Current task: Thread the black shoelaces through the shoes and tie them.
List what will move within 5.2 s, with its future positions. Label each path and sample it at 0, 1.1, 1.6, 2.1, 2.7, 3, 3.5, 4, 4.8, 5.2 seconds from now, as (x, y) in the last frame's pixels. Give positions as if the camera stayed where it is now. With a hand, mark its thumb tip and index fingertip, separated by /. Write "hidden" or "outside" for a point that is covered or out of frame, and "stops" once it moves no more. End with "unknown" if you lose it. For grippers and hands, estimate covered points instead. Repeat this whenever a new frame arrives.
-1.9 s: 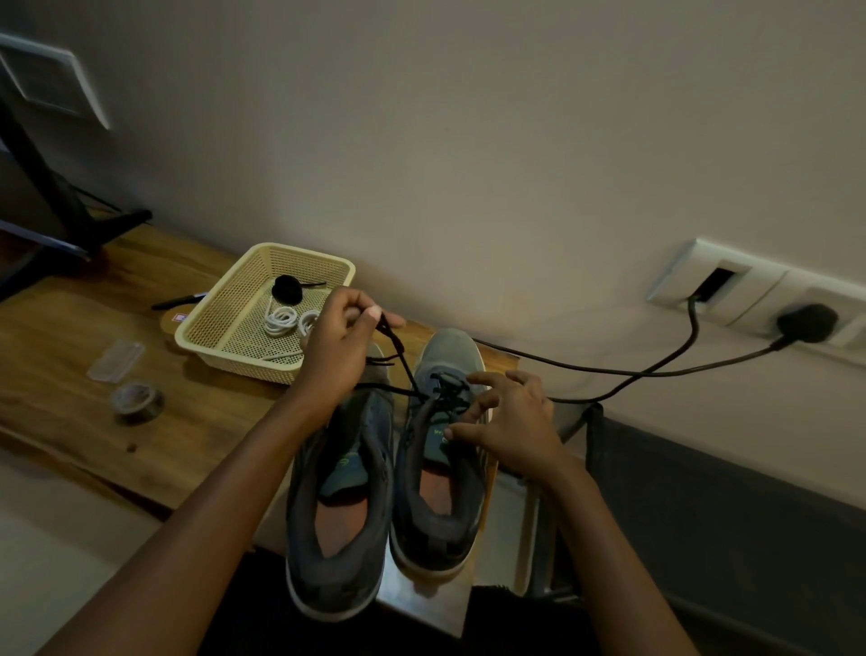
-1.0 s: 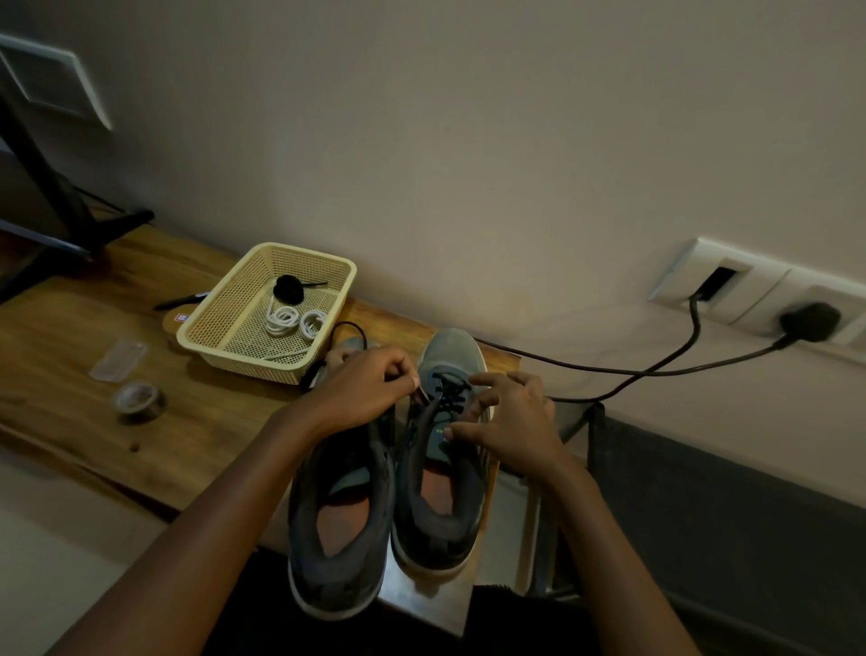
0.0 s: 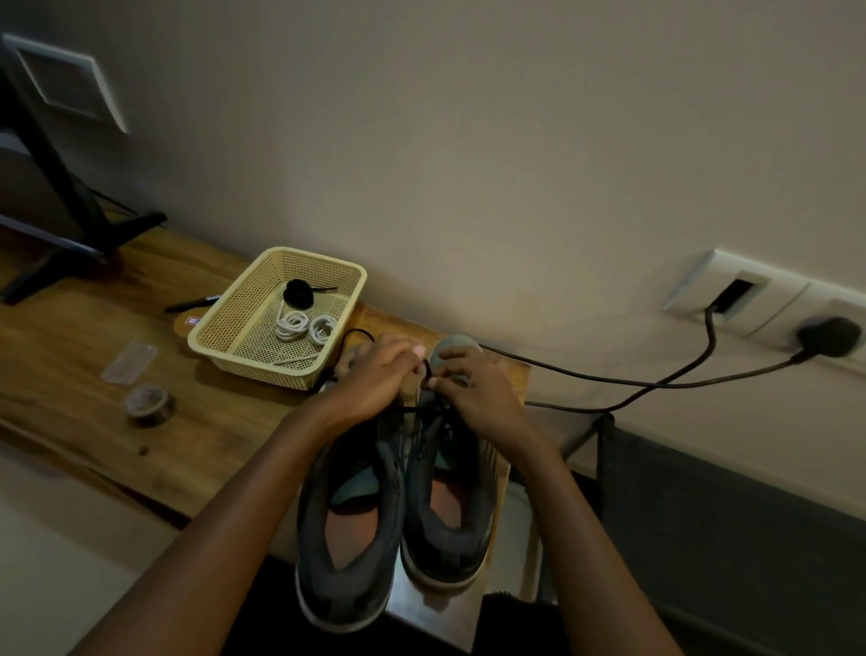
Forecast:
black shoelace: (426, 392) (447, 372) (430, 369) (453, 403) (462, 408) (462, 407) (464, 406) (464, 406) (467, 406) (469, 412)
left hand: (423, 341)/(432, 363) (293, 284)/(305, 298) (314, 260)/(312, 256) (456, 407)/(452, 402) (465, 414)/(460, 418) (469, 418)/(464, 417) (471, 415)/(468, 420) (470, 412)/(469, 411) (471, 421)/(468, 399) (471, 426)/(473, 400)
right hand: (422, 377)/(415, 386) (512, 341)/(508, 346) (475, 360)/(474, 359) (458, 431)/(468, 425) (481, 436)/(473, 438) (481, 433)/(472, 433) (468, 439)/(472, 438) (480, 418)/(476, 421) stops

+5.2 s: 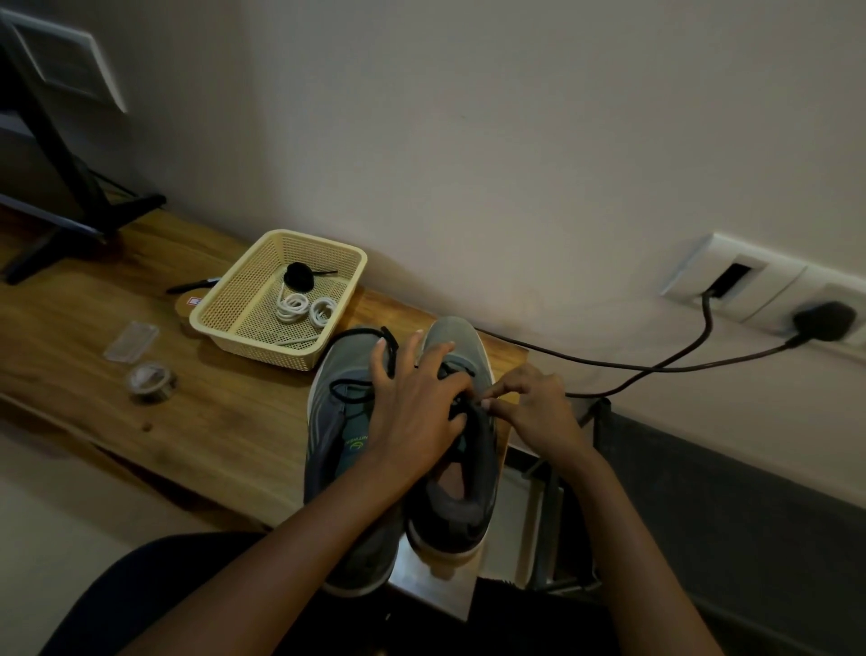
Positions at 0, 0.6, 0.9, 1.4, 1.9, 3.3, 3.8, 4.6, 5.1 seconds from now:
black shoelace: (467, 392) (472, 395) (484, 398) (477, 401) (483, 402) (484, 401) (486, 396) (486, 394) (494, 387)
left hand: (469, 405)/(471, 380) (470, 405)/(476, 383) (473, 406)/(480, 389) (465, 403)/(469, 394) (478, 392)/(467, 399) (487, 413)/(465, 417) (487, 413)/(466, 419) (480, 414)/(457, 424) (454, 317)/(480, 314)
right hand: (474, 401)/(478, 402) (478, 403)/(478, 400) (526, 379)/(532, 382) (490, 393)/(490, 394) (487, 406)/(484, 398) (512, 391)/(502, 363) (528, 367)/(532, 364) (526, 366)/(523, 369) (503, 318)/(504, 314)

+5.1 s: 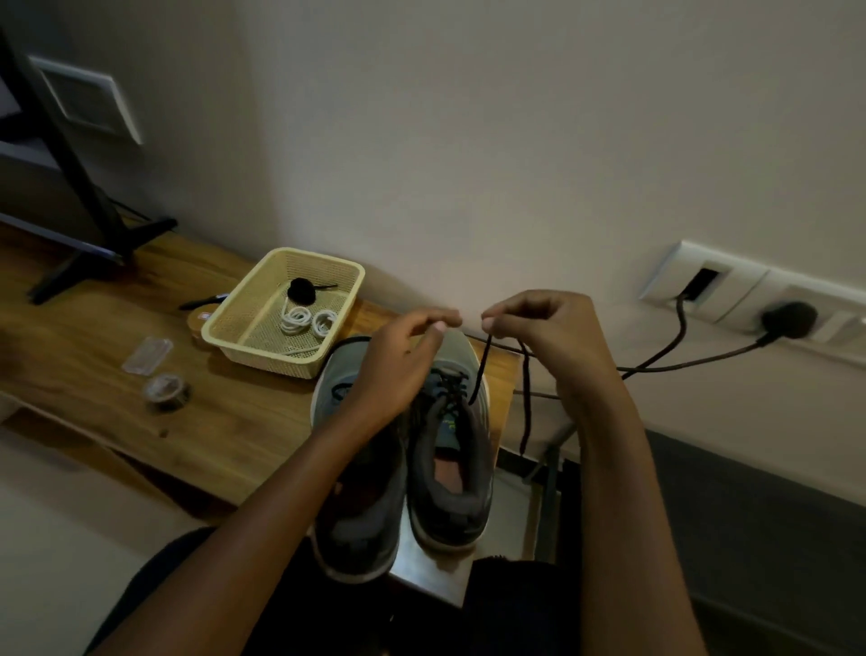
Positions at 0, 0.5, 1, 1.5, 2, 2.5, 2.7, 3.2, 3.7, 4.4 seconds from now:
black shoelace: (476, 384) (508, 406) (596, 472) (553, 401) (464, 392) (452, 389) (444, 386) (441, 387) (443, 385) (455, 402)
left hand: (441, 323)/(464, 319) (547, 299)/(546, 263) (678, 269)/(684, 276) (580, 280)/(593, 242) (455, 403)/(436, 397) (428, 392)/(425, 404) (414, 392)/(414, 421) (417, 390)/(416, 419) (421, 389)/(421, 393) (421, 388)/(419, 396)
right hand: (483, 322)/(483, 318) (540, 289)/(540, 281) (705, 267)/(755, 199) (594, 233)/(605, 221) (482, 342)/(486, 333) (477, 361)/(466, 366) (463, 387)/(460, 394) (446, 398)/(447, 404) (441, 400)/(436, 407) (472, 436)/(503, 434)

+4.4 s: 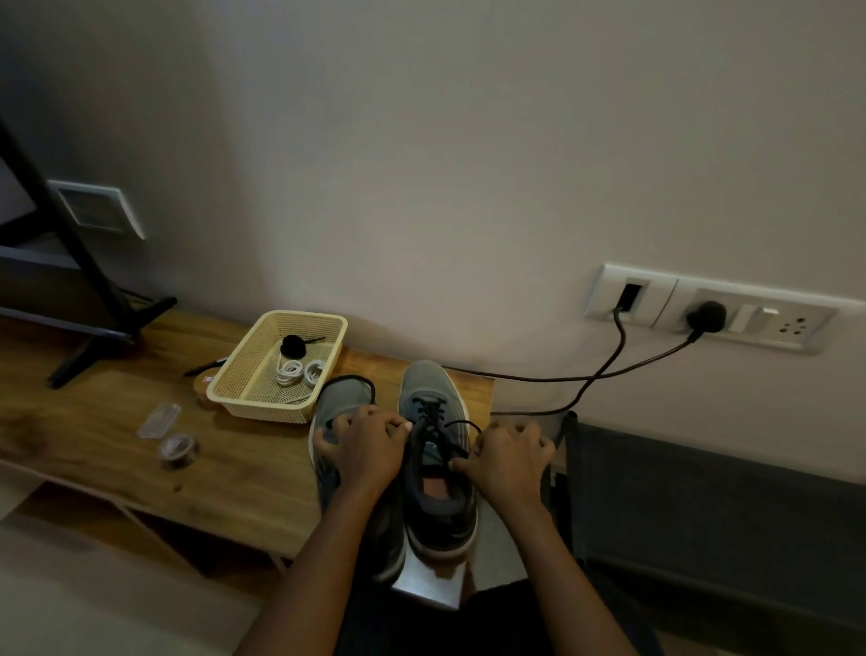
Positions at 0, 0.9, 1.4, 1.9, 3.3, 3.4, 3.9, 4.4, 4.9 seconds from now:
black shoelace: (433, 425) (427, 424) (424, 418) (422, 418) (423, 418) (422, 415) (420, 418) (421, 417) (403, 417)
left hand: (402, 416)/(402, 423) (389, 405)/(393, 409) (381, 405)/(394, 402) (401, 417)/(404, 417) (398, 414)/(399, 425) (383, 406)/(386, 413) (395, 413)/(393, 411) (390, 411)/(392, 413) (361, 387)/(369, 390)
right hand: (450, 452)/(479, 447) (437, 438)/(443, 412) (439, 432)/(446, 417) (438, 430)/(442, 420) (445, 426)/(448, 421) (446, 426)/(449, 420) (437, 430)/(440, 419) (438, 433)/(440, 423) (438, 434)/(445, 426)

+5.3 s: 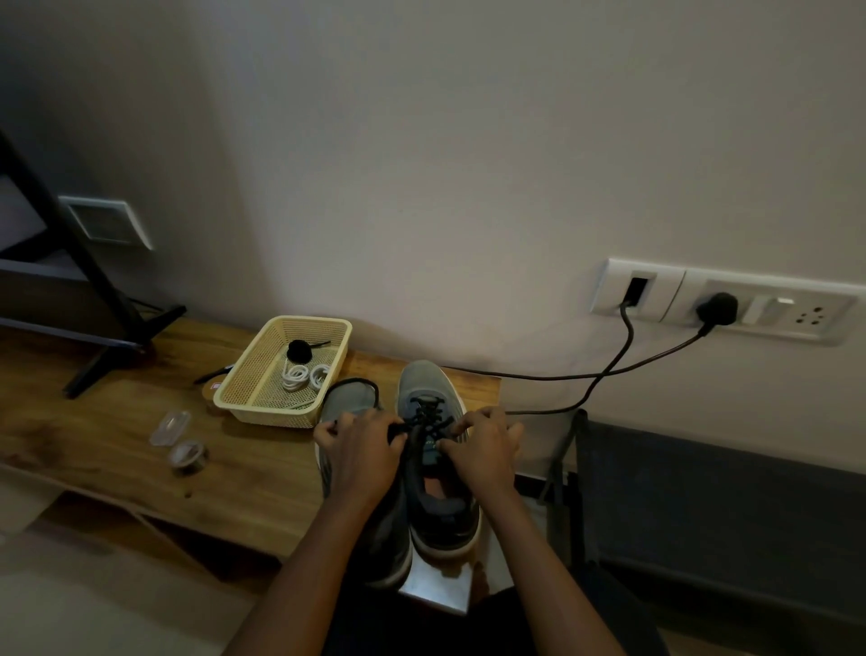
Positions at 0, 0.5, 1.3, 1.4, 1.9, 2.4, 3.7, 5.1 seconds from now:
black shoelace: (422, 426) (411, 415) (410, 418) (411, 421) (415, 415) (385, 365) (390, 380) (418, 406)
left hand: (401, 422)/(402, 411) (375, 404)/(376, 409) (366, 392)/(382, 420) (345, 380)/(378, 423) (373, 392)/(377, 409) (342, 330)/(375, 334) (376, 349)/(378, 364) (429, 416)/(425, 415)
right hand: (440, 437)/(451, 431) (441, 436)/(454, 423) (433, 440)/(448, 429) (429, 433)/(440, 420) (440, 387)/(436, 396) (382, 374)/(388, 373) (388, 377)/(390, 380) (441, 436)/(445, 428)

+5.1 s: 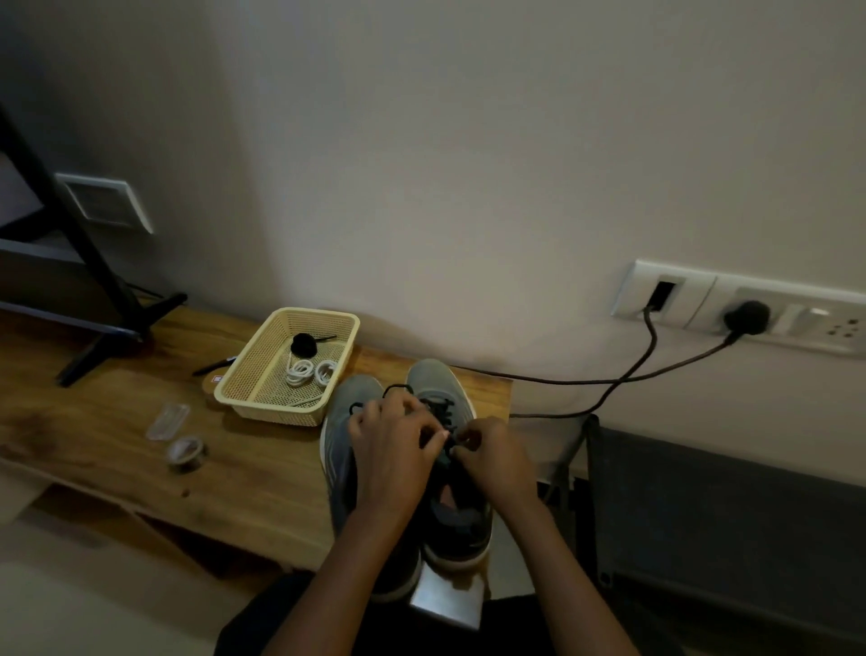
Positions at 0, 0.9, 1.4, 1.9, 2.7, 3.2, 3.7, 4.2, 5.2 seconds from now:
black shoelace: (433, 410) (445, 417) (444, 417) (447, 415) (447, 420) (444, 417) (443, 415) (449, 415) (478, 428)
left hand: (444, 421)/(439, 419) (451, 445)/(446, 451) (448, 436)/(445, 429) (447, 446)/(447, 444) (447, 440)/(447, 440) (448, 431)/(444, 430) (455, 430)/(448, 423) (449, 430)/(457, 405) (460, 441)/(461, 414)
right hand: (454, 441)/(458, 432) (470, 437)/(462, 435) (467, 436)/(462, 429) (469, 434)/(464, 428) (455, 433)/(458, 438) (465, 428)/(460, 435) (489, 423)/(481, 425) (470, 429)/(460, 422) (517, 418)/(508, 422)

